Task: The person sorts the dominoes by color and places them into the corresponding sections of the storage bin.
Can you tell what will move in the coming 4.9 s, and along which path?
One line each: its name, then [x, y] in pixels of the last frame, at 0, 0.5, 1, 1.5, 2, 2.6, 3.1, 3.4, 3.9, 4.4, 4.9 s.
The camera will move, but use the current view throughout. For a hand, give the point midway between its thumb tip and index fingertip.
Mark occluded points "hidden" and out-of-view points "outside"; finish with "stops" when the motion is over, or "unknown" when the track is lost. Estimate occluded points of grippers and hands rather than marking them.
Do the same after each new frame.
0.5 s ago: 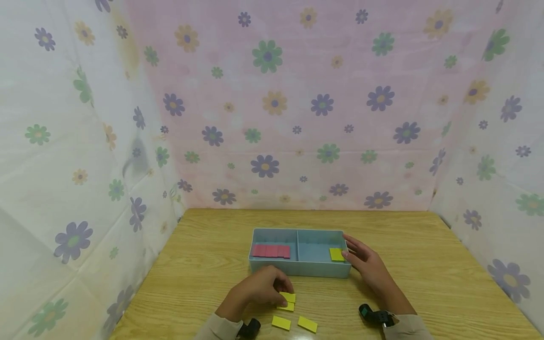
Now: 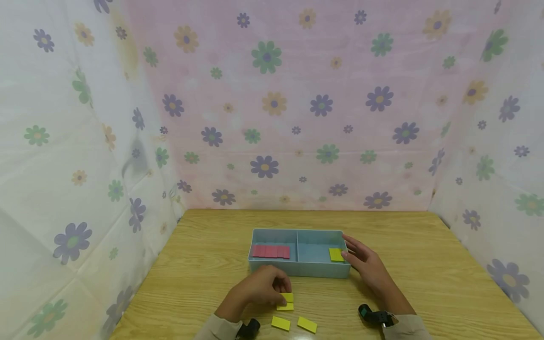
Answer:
yellow domino: [286, 297] [288, 295] [294, 290] [299, 276] [307, 260] [316, 241] [323, 238] [325, 241] [328, 243] stops
left hand: [293, 301] [296, 297] [301, 292] [305, 276] [312, 258] [320, 240] [328, 236] [330, 239] [334, 244] stops

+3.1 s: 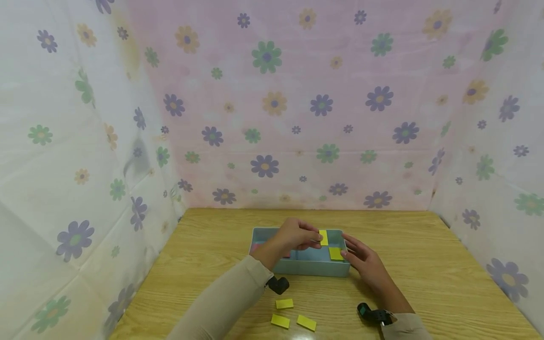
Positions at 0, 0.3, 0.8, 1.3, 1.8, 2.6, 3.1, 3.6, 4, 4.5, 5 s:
yellow domino: [323, 237] [325, 240] [328, 242] [325, 243] [325, 245] [327, 255] stops

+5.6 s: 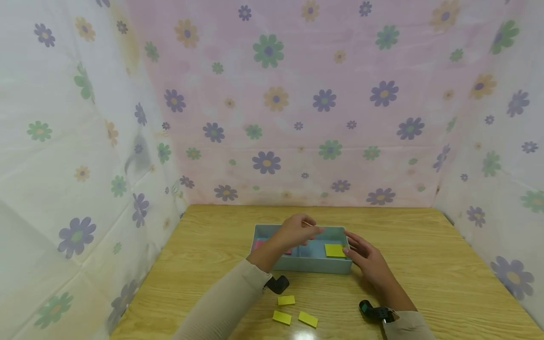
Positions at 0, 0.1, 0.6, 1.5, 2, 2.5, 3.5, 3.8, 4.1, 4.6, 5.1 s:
yellow domino: [309, 319] [309, 319] [309, 319] [309, 319] [310, 321] [312, 314] [313, 304] [313, 303] [313, 303] [316, 296] [321, 282]
left hand: [327, 228] [324, 233] [320, 273] [320, 305] [317, 317] [317, 315] [319, 307] [319, 307] [320, 307] [324, 299] [329, 283]

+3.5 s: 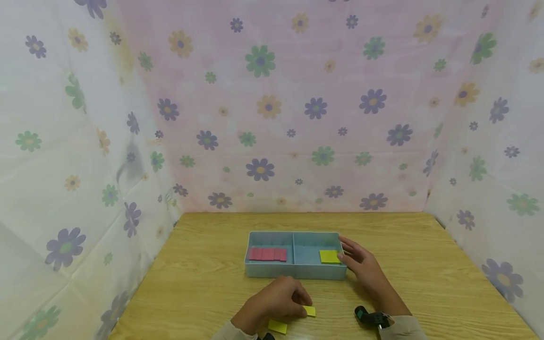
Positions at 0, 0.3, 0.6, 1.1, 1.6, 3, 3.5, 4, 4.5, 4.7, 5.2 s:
yellow domino: [308, 311] [308, 309] [308, 309] [311, 303] [315, 288] [317, 247] [316, 245] [316, 247] [315, 250] [312, 258] [313, 258]
left hand: [314, 314] [314, 314] [315, 314] [319, 305] [323, 289] [322, 246] [321, 245] [322, 247] [320, 249] [319, 249] [317, 244]

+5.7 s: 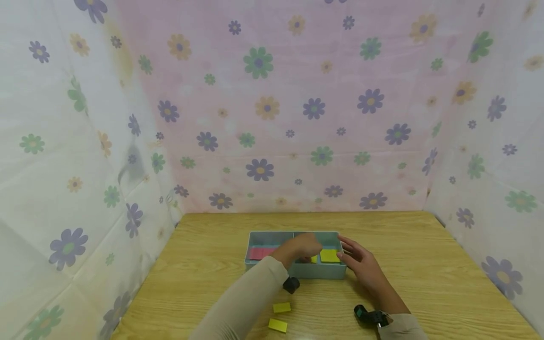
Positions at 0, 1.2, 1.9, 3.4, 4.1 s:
left hand: [323, 253] [324, 251] [314, 248] [291, 288] [291, 304]

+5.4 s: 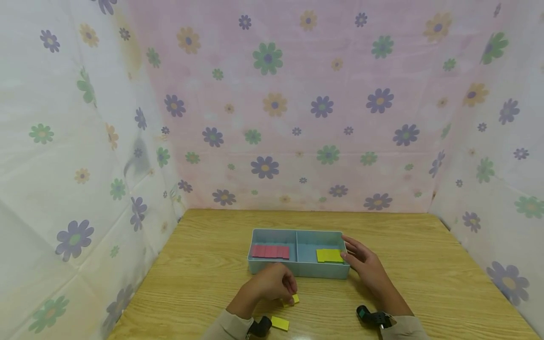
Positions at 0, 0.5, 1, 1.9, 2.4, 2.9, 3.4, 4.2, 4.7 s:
yellow domino: [292, 300] [292, 300] [293, 301] [295, 300] [295, 297] [297, 291] [300, 284] [304, 271] [306, 256]
left hand: [298, 300] [299, 302] [300, 303] [302, 302] [303, 297] [305, 291] [308, 283] [311, 269] [313, 255]

